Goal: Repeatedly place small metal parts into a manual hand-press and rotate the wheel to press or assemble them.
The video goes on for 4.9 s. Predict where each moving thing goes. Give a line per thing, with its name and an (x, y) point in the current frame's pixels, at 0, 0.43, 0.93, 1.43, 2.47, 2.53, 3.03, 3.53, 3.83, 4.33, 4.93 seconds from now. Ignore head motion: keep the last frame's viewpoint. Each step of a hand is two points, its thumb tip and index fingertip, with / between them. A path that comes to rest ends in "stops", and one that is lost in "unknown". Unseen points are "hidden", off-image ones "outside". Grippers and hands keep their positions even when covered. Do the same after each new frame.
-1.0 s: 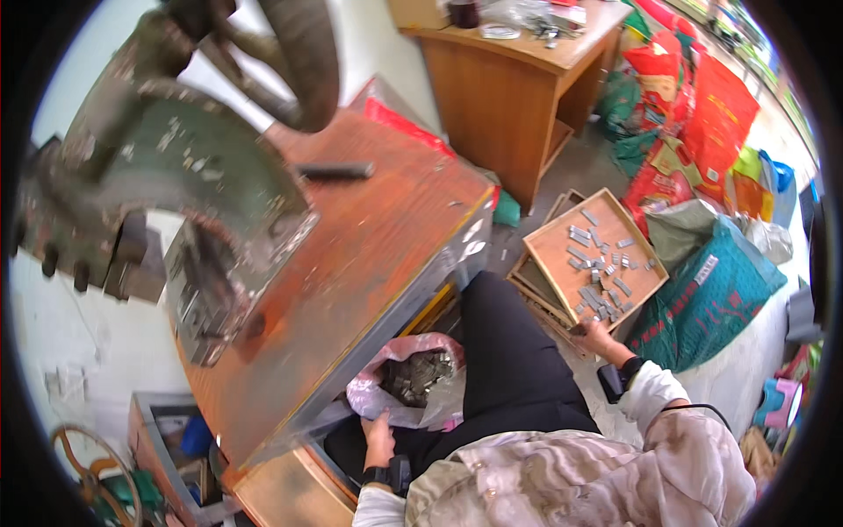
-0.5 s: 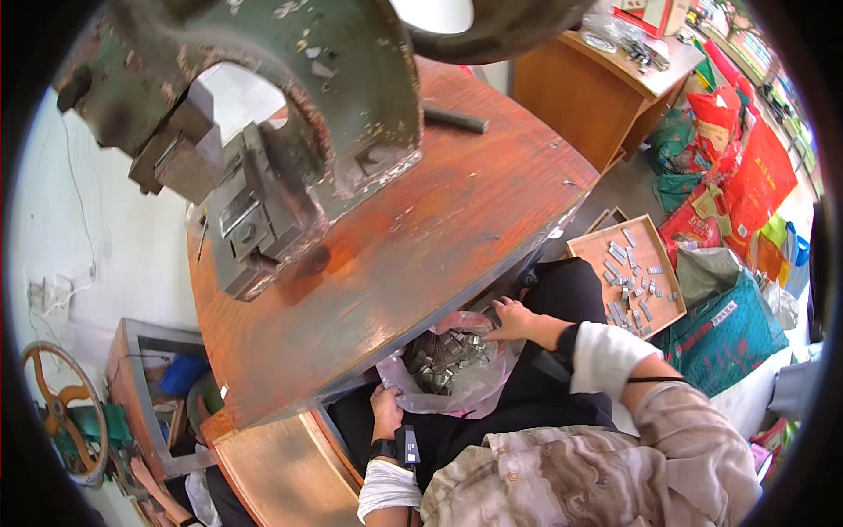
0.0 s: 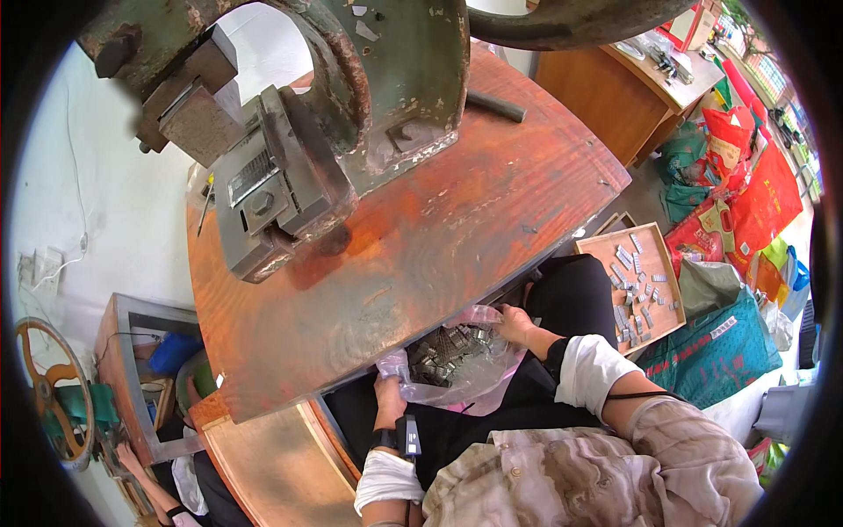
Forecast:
pink translucent plastic bag of metal parts: (452, 361) (458, 370) (461, 363) (448, 364) (448, 366) (448, 366) (448, 366) (448, 366) (448, 366) (449, 374) (465, 375)
pink plastic stool with cardboard-covered seat: hidden hidden hidden hidden (538, 436) (535, 439) (565, 491) (608, 467) (613, 434) stops
left hand: (398, 380)/(394, 369) (414, 401)/(403, 405) (420, 401)/(417, 387) (403, 412)/(381, 394) (489, 311)/(475, 241) (480, 313)/(466, 246) (451, 317)/(446, 245) (445, 329)/(424, 273) (463, 435)/(449, 415) (394, 474)/(391, 469) (454, 391)/(442, 383)
right hand: (493, 327)/(495, 314) (512, 341)/(512, 324) (504, 335)/(508, 319) (581, 311)/(584, 295) (572, 439)/(576, 423) (572, 448)/(575, 432) (626, 492)/(625, 476) (634, 406)/(631, 402) (537, 335)/(537, 338) (503, 354)/(502, 369) (531, 328)/(527, 332)

